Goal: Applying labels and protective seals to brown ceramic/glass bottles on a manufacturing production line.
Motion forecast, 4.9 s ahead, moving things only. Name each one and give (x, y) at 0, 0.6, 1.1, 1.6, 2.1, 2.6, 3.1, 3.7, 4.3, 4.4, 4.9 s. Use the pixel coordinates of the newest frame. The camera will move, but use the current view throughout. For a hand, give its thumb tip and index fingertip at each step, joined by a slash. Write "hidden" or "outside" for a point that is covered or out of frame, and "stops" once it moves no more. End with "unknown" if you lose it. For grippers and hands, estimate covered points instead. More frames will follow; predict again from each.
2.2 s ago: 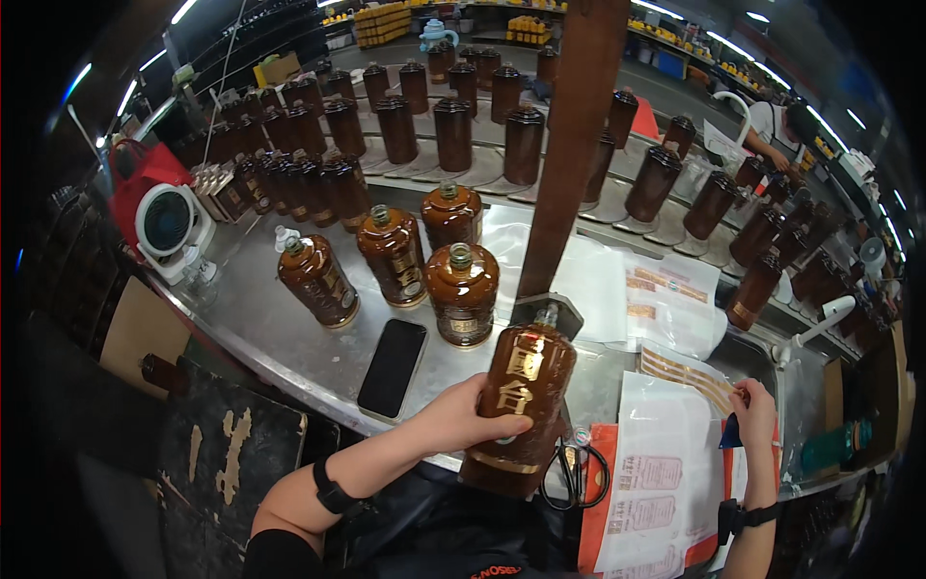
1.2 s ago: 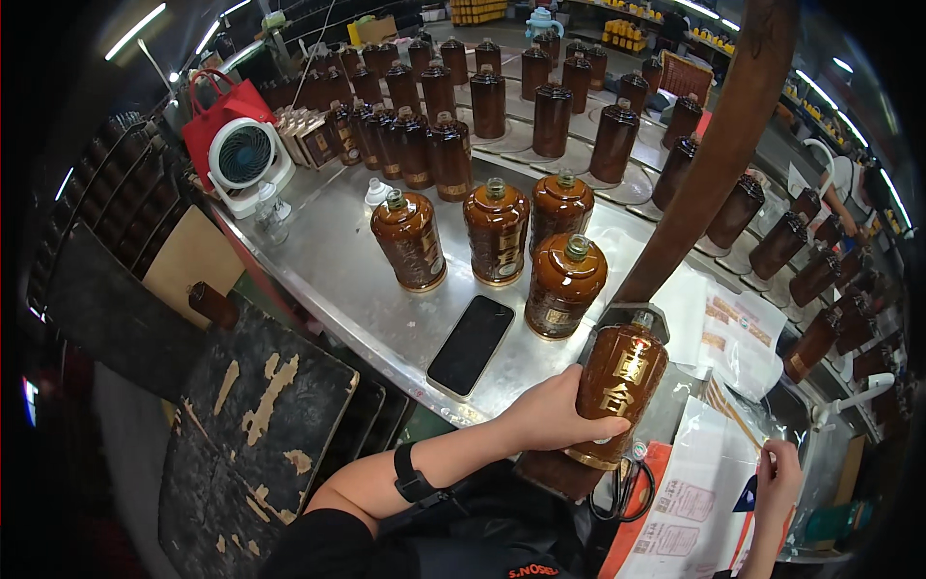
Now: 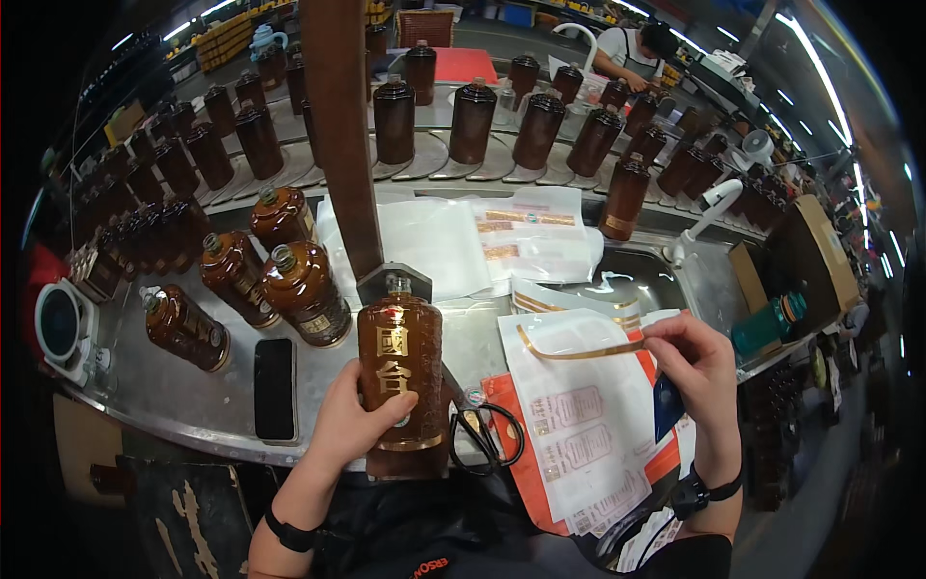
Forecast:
brown bottle with gold characters: (401, 369) (412, 371) (426, 354) (416, 367) (412, 370) (410, 367) (410, 358) (393, 363) stops
thin gold label strip: (579, 355) (575, 353) (555, 368) (547, 374) (550, 378) (549, 376) (538, 388) (414, 443) (423, 405) (419, 417) (417, 434)
dark blue scraper card: (666, 407) (671, 405) (639, 431) (630, 442) (629, 442) (630, 436) (616, 447) (494, 501) (497, 498) (509, 489) (506, 474)
left hand: (411, 398)/(385, 370) (423, 401)/(385, 377) (428, 377)/(390, 346) (414, 391)/(394, 367) (413, 391)/(384, 364) (410, 388)/(384, 362) (407, 370)/(391, 352) (448, 485)/(439, 430) (420, 433)/(417, 429) (407, 433)/(406, 428) (376, 437)/(375, 434)
right hand: (650, 345)/(645, 338) (656, 348)/(654, 342) (620, 370)/(616, 365) (610, 376)/(605, 373) (609, 382)/(604, 376) (608, 376)/(602, 368) (593, 385)/(586, 374) (448, 462)/(416, 430) (449, 461)/(439, 442) (458, 453)/(453, 444) (459, 434)/(466, 436)

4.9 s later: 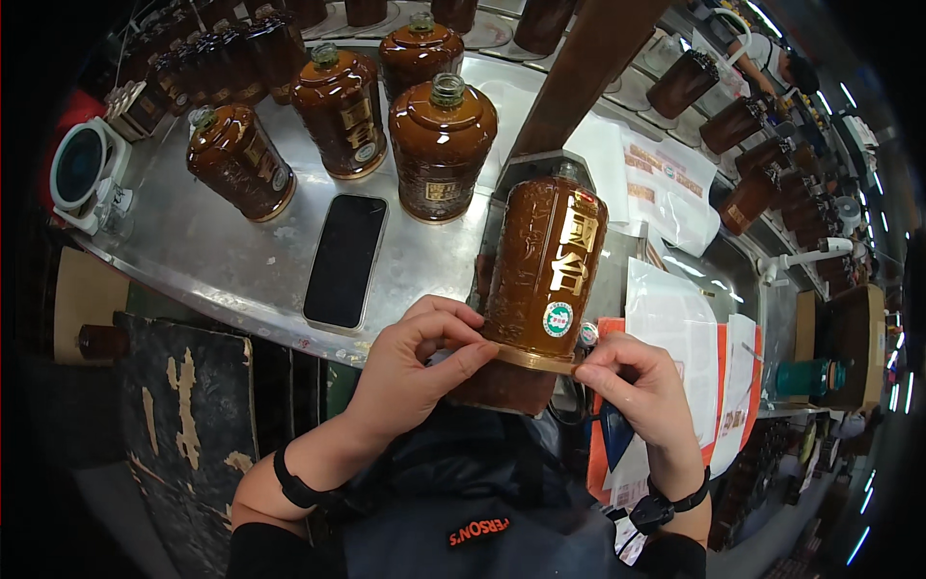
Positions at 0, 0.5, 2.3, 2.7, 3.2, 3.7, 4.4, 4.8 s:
thin gold label strip: (534, 360) (530, 362) (543, 355) (548, 354) (539, 355) (548, 326) (567, 349) (567, 351)
dark blue scraper card: (615, 433) (608, 429) (621, 418) (621, 417) (619, 416) (621, 406) (638, 500) (630, 507)
left hand: (485, 351)/(483, 348) (487, 354)/(480, 347) (493, 338)/(492, 284) (500, 331)/(498, 285) (486, 328)/(494, 289) (455, 503)/(456, 495) (471, 445)/(484, 425) (475, 447)/(487, 435)
right hand: (579, 373)/(582, 376) (572, 370)/(581, 375) (595, 367)/(607, 366) (595, 368)/(607, 367) (592, 370)/(604, 369) (596, 347)/(597, 322) (637, 440)/(640, 412) (625, 450)/(624, 426)

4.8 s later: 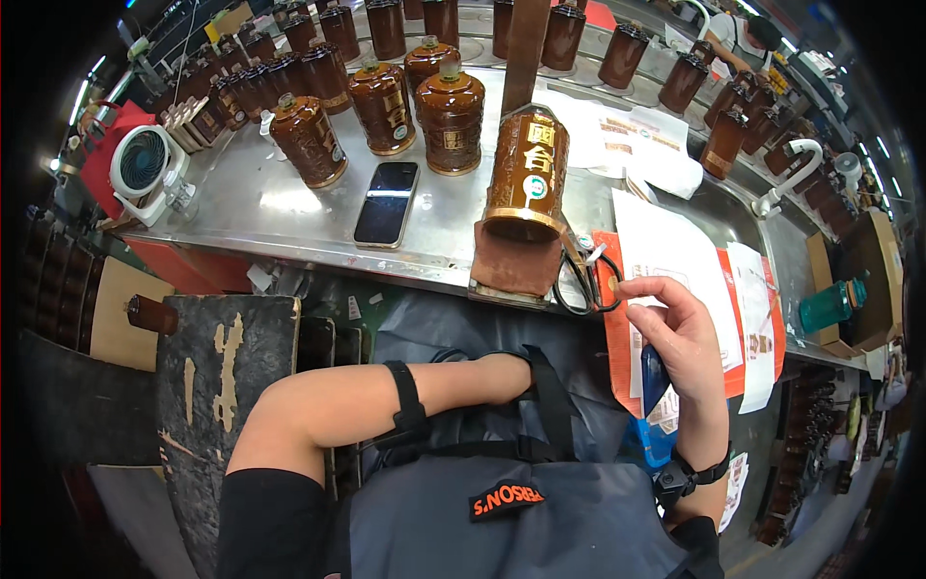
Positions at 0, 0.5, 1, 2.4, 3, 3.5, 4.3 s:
dark blue scraper card: (653, 378) (627, 412) hidden hidden hidden hidden (633, 330)
small clear glass jar: hidden hidden (462, 418) hidden hidden (206, 186) (206, 186)
left hand: (506, 396)/(517, 386) (521, 391)/(535, 392) (442, 441)/(497, 388) (231, 206)/(227, 186) (464, 415)/(476, 404) (475, 399)/(480, 390) (567, 310)/(560, 295)
right hand: (628, 309)/(623, 289) (579, 360)/(574, 342) (551, 449)/(541, 443) (523, 411)/(514, 406) (478, 393)/(468, 389) (504, 390)/(510, 388) (597, 252)/(599, 258)

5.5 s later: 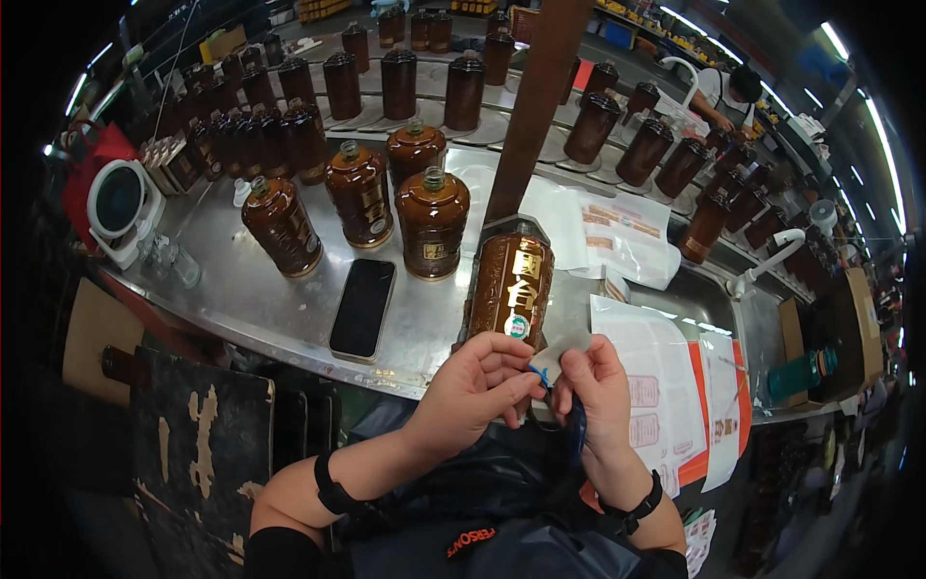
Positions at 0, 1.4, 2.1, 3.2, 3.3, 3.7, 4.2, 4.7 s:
thin gold label strip: (508, 353) (508, 353) (508, 353) hidden hidden hidden (530, 365) (501, 386)
dark blue scraper card: (576, 430) (561, 462) hidden hidden hidden hidden (595, 424) (587, 421)
grey finger sleeve with blue rim: (557, 359) (519, 368) (495, 388) (535, 344) (533, 341) (506, 355) (480, 369) (456, 376)
left hand: (528, 378)/(533, 359) (489, 411)/(510, 373) (478, 427)/(485, 350) (494, 399)/(507, 337) (487, 390)/(505, 324) (505, 433)/(505, 314) (478, 396)/(499, 374) (462, 392)/(480, 372)
right hand: (566, 355)/(567, 349) (520, 385)/(524, 383) (503, 397)/(512, 386) (529, 381)/(535, 371) (529, 378)/(531, 367) (494, 401)/(495, 383) (553, 354)/(554, 344) (523, 378)/(544, 378)

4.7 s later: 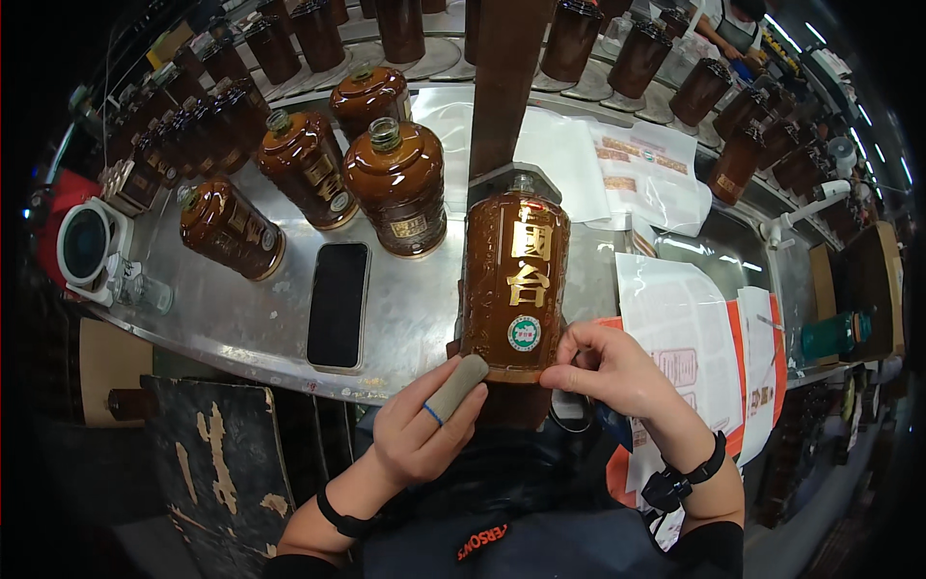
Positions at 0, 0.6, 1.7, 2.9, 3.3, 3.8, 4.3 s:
thin gold label strip: (515, 376) (485, 378) (509, 382) (509, 381) (532, 382) (509, 379) (527, 377)
grey finger sleeve with blue rim: (456, 388) (454, 399) (445, 318) (434, 366) (497, 396) (440, 307) (443, 300)
left hand: (465, 404)/(484, 383) (461, 419)/(472, 398) (475, 375)/(469, 309) (463, 396)/(462, 352) (490, 418)/(517, 397) (482, 381)/(459, 299) (515, 392)/(462, 286)
right hand: (540, 378)/(566, 371) (512, 379)/(551, 389) (547, 387)/(565, 387) (548, 381)/(566, 384) (545, 378)/(563, 385) (550, 380)/(567, 384) (579, 372)/(584, 337)

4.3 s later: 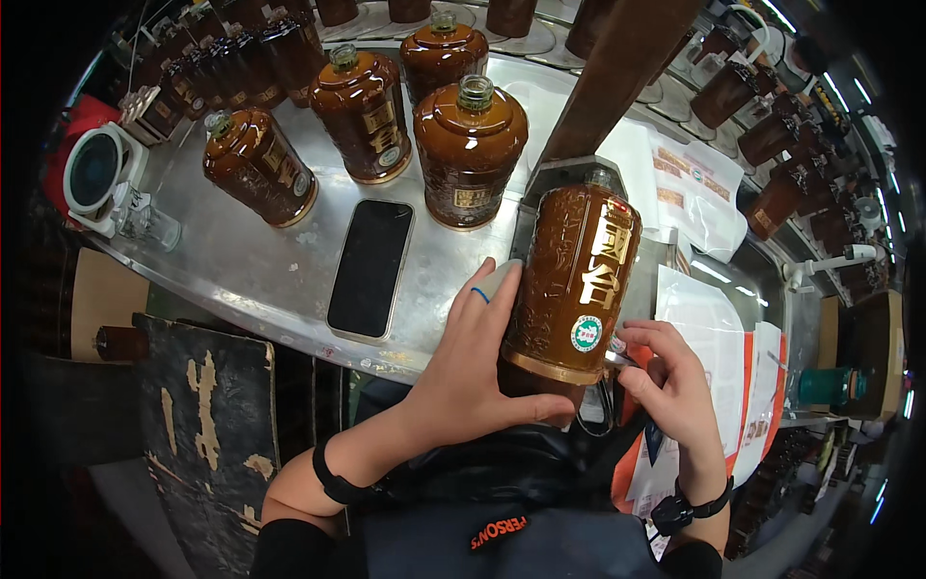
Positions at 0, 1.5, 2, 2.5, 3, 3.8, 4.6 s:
brown bottle with gold characters: (574, 278) (572, 278) (573, 277) (574, 278) (577, 279) (607, 283) (619, 279)
thin gold label strip: (557, 372) (563, 379) (569, 377) (571, 378) (575, 378) (586, 377) (565, 362)
grey finger sleeve with blue rim: (496, 281) (503, 284) (501, 284) (501, 285) (502, 287) (535, 390) (565, 398)
left hand: (554, 388)/(520, 270) (546, 371)/(521, 274) (550, 371)/(519, 276) (555, 366)/(525, 275) (560, 371)/(530, 276) (529, 412)/(542, 388) (542, 432)/(572, 403)
right hand: (615, 376)/(623, 342) (582, 379)/(595, 337) (587, 375)/(597, 335) (581, 378)/(596, 337) (585, 379)/(596, 336) (608, 383)/(613, 321) (619, 383)/(628, 323)

